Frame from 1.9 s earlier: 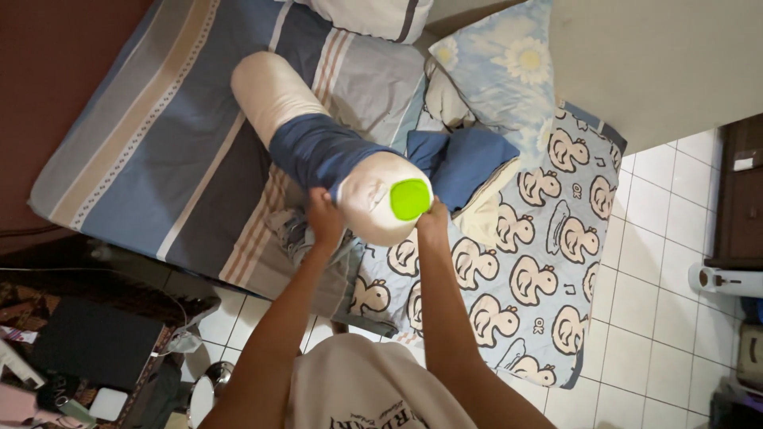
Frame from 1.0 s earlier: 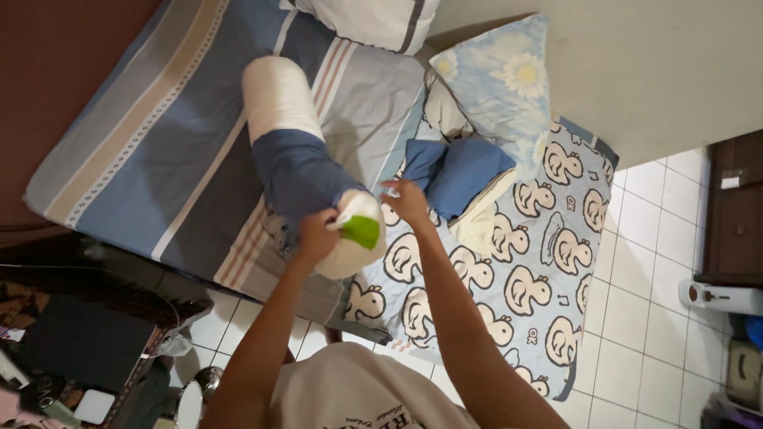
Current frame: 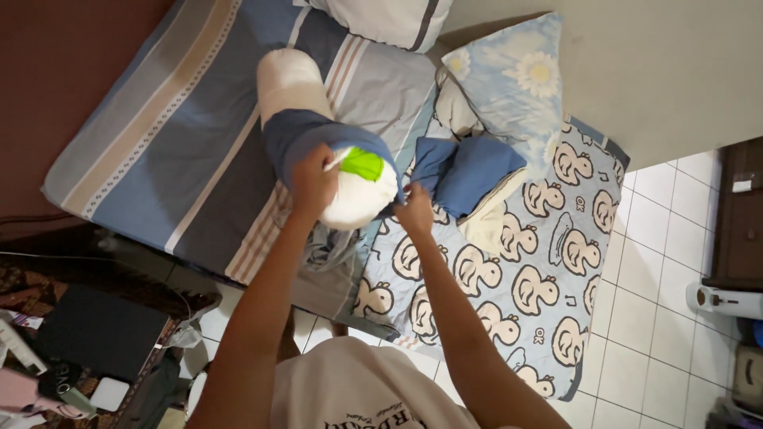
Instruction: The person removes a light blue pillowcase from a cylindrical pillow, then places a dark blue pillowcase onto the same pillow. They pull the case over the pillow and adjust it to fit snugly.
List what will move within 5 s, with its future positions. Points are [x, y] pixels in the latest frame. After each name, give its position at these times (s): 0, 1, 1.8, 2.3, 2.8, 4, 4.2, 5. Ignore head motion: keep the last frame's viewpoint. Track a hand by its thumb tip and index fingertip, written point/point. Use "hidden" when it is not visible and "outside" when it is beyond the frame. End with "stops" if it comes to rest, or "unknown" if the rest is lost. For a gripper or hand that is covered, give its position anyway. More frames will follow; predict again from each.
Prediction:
white cylindrical bolster pillow: [299, 105] [293, 117] [290, 114] [293, 119] [298, 122] [323, 118] stops
dark blue drawstring pillowcase: [312, 145] [312, 158] [310, 150] [321, 155] [325, 168] [364, 179] [364, 178] [357, 181]
left hand: [337, 164]/[330, 164] [343, 142]/[333, 135] [362, 171]/[364, 163] [354, 175]/[361, 159] [374, 187]/[379, 174] [419, 166]/[411, 171] [406, 152]/[405, 158] [409, 167]/[405, 170]
right hand: [396, 205]/[403, 193] [362, 185]/[374, 185] [386, 173]/[370, 176] [423, 193]/[424, 177] [368, 231]/[374, 212] [416, 233]/[418, 229] [412, 239]/[413, 238] [453, 213]/[449, 210]

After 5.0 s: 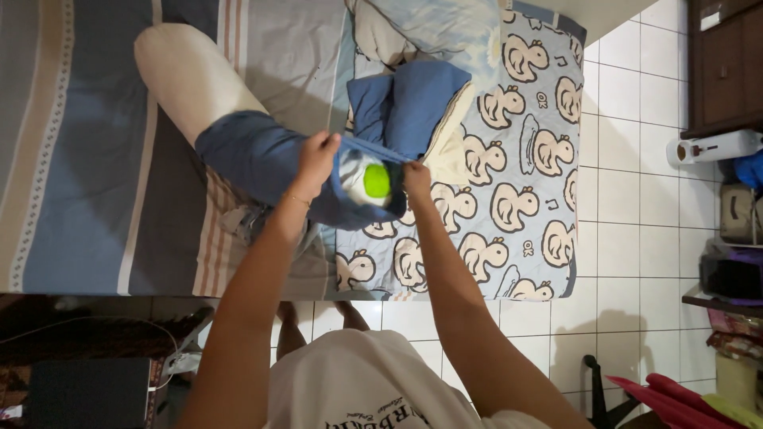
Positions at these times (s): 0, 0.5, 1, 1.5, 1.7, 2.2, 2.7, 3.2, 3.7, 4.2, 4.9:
white cylindrical bolster pillow: [212, 107] [206, 110] [199, 114] [203, 107] [201, 107] [200, 105] [199, 102] [200, 104] [200, 107] [196, 108] [209, 108]
dark blue drawstring pillowcase: [288, 164] [286, 158] [297, 166] [305, 145] [304, 147] [297, 150] [293, 150] [292, 155] [293, 157] [286, 153] [296, 157]
left hand: [336, 133]/[335, 137] [300, 148]/[292, 142] [381, 216]/[378, 212] [339, 202]/[339, 204] [337, 214]/[334, 218] [352, 208]/[351, 205] [354, 188]/[356, 186] [363, 195]/[358, 182] [389, 179]/[383, 177] [369, 147]/[365, 145] [362, 164]/[366, 167]
right hand: [406, 164]/[402, 161] [396, 133]/[390, 138] [398, 114]/[392, 128] [437, 87]/[425, 93] [437, 87]/[426, 95] [406, 116]/[410, 107] [360, 191]/[351, 177] [374, 155]/[378, 179] [430, 149]/[465, 170] [531, 167]/[552, 184] [376, 168]/[375, 172]

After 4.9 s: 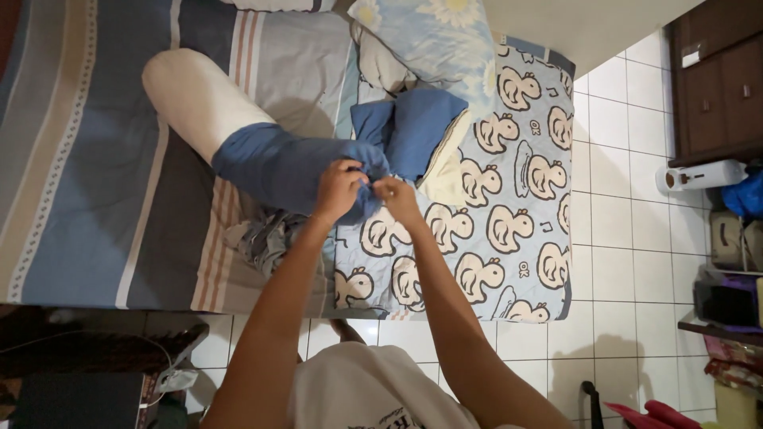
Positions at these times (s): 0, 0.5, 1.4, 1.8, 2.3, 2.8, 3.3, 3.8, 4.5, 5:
left hand: [361, 179]/[366, 181] [350, 166]/[356, 170] [355, 133]/[351, 111] [383, 201]/[383, 195] [381, 207]/[380, 207] [378, 193]/[380, 193] [379, 192]/[380, 196] [383, 186]/[386, 188] [356, 183]/[354, 177] [381, 180]/[375, 177]
right hand: [375, 183]/[374, 186] [404, 172]/[397, 171] [365, 198]/[360, 213] [392, 183]/[382, 193] [385, 185]/[384, 182] [389, 197]/[379, 181] [385, 201]/[391, 186] [382, 198]/[386, 200] [419, 210]/[418, 219] [368, 191]/[370, 191]

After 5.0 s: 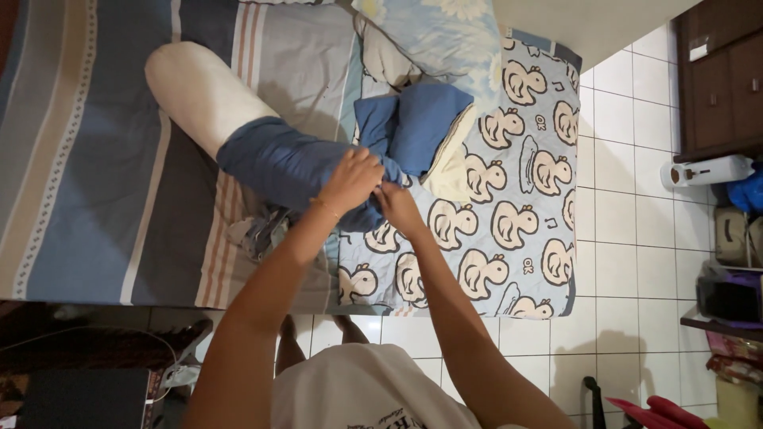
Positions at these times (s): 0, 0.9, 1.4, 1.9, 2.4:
left hand: [382, 176]/[377, 173] [397, 194]/[393, 188] [385, 185]/[383, 187] [385, 191]/[387, 187] [385, 186]/[388, 182]
right hand: [370, 188]/[372, 187] [399, 184]/[403, 169] [397, 190]/[399, 168] [392, 189]/[391, 193] [389, 193]/[399, 186]

